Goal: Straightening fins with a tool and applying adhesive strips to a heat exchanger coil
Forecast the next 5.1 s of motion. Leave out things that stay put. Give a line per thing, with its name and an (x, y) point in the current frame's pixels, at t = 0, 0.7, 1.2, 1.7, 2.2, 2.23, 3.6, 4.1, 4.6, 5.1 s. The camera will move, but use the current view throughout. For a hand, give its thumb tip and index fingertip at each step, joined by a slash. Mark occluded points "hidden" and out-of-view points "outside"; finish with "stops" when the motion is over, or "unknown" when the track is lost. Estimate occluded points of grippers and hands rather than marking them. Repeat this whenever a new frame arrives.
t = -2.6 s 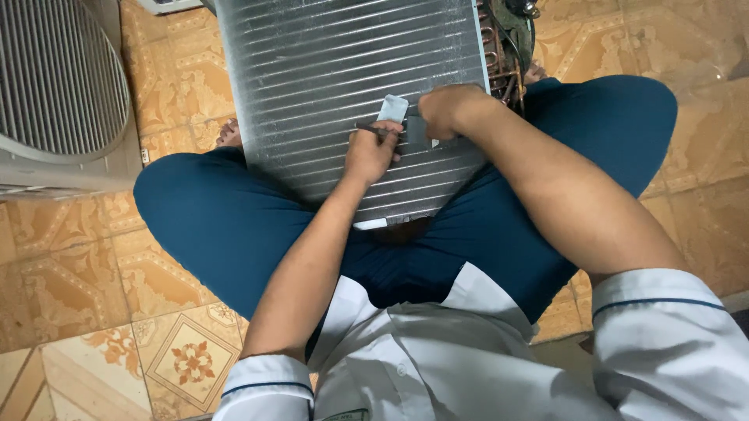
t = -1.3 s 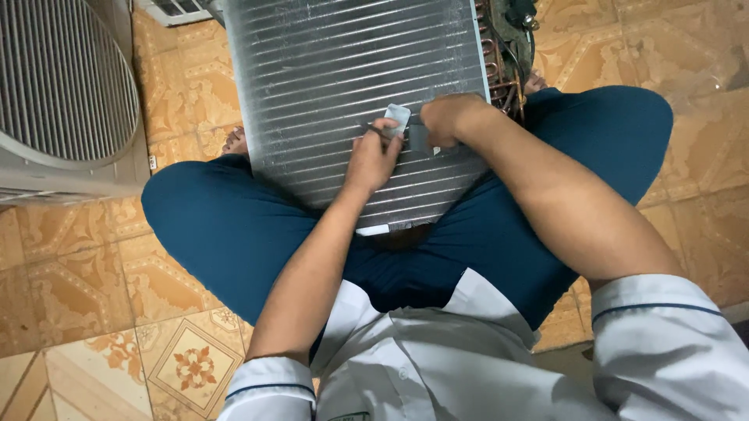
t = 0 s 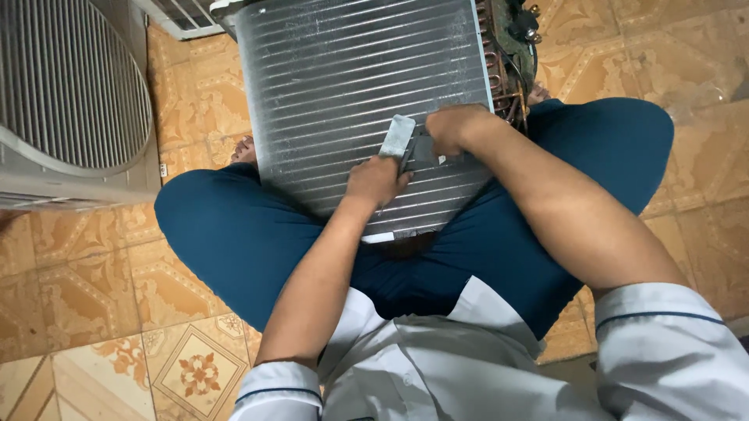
dark metal tweezers: (406, 159) (405, 158) (405, 157) (405, 158) (407, 150) (406, 150) (390, 138) (390, 139) (390, 138) (392, 145)
left hand: (409, 176)/(393, 179) (408, 178)/(390, 179) (408, 170)/(391, 179) (409, 174)/(391, 183) (410, 155)/(403, 163) (410, 151)/(405, 157) (404, 148)/(402, 157) (406, 147)/(403, 153) (405, 148)/(401, 156) (404, 155)/(407, 152)

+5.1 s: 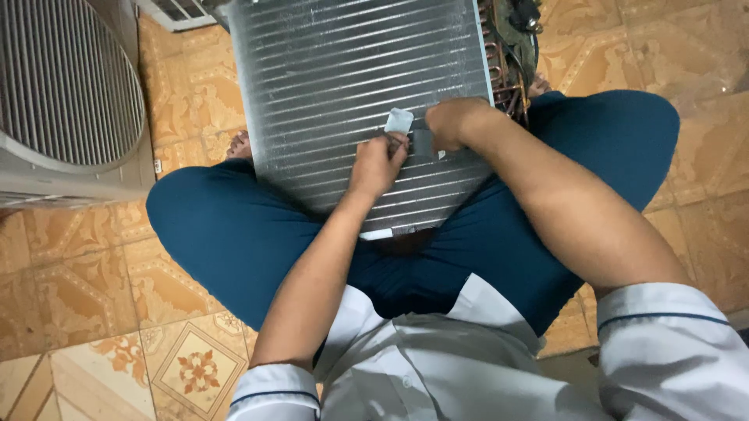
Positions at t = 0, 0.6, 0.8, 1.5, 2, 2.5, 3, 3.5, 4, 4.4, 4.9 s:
dark metal tweezers: (391, 140) (390, 139) (389, 142) (392, 142) (392, 141) (393, 149) (381, 144) (384, 144) (385, 146) (380, 142) (365, 139)
left hand: (403, 151)/(407, 147) (402, 156)/(408, 144) (402, 155)/(408, 145) (399, 156)/(408, 146) (400, 156)/(408, 147) (406, 157)/(406, 151) (402, 148)/(407, 142) (401, 150)/(406, 143) (403, 152)/(407, 145) (400, 148)/(407, 141) (390, 138)/(398, 126)

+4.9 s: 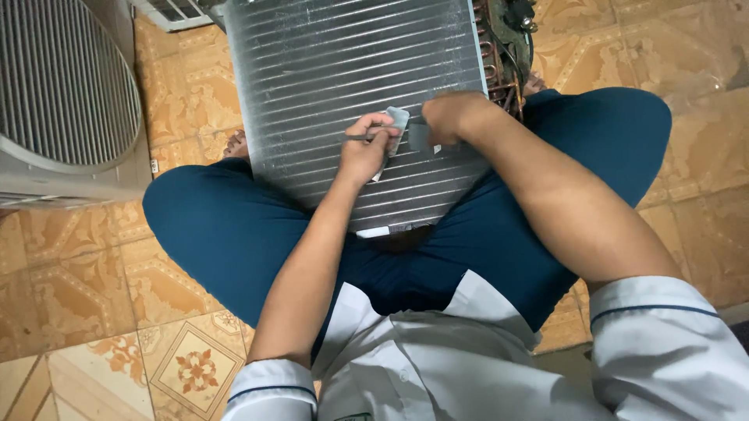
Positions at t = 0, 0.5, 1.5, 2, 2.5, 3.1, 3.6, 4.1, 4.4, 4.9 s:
dark metal tweezers: (362, 137) (372, 141) (372, 141) (372, 140) (375, 141) (378, 142) (378, 141) (378, 141) (371, 143) (370, 144)
left hand: (386, 135)/(394, 123) (396, 146)/(399, 137) (393, 146)/(398, 138) (393, 144)/(398, 137) (394, 147)/(401, 139) (396, 144)/(403, 139) (396, 145)/(404, 139) (396, 145)/(404, 139) (393, 144)/(405, 131) (392, 143)/(403, 131)

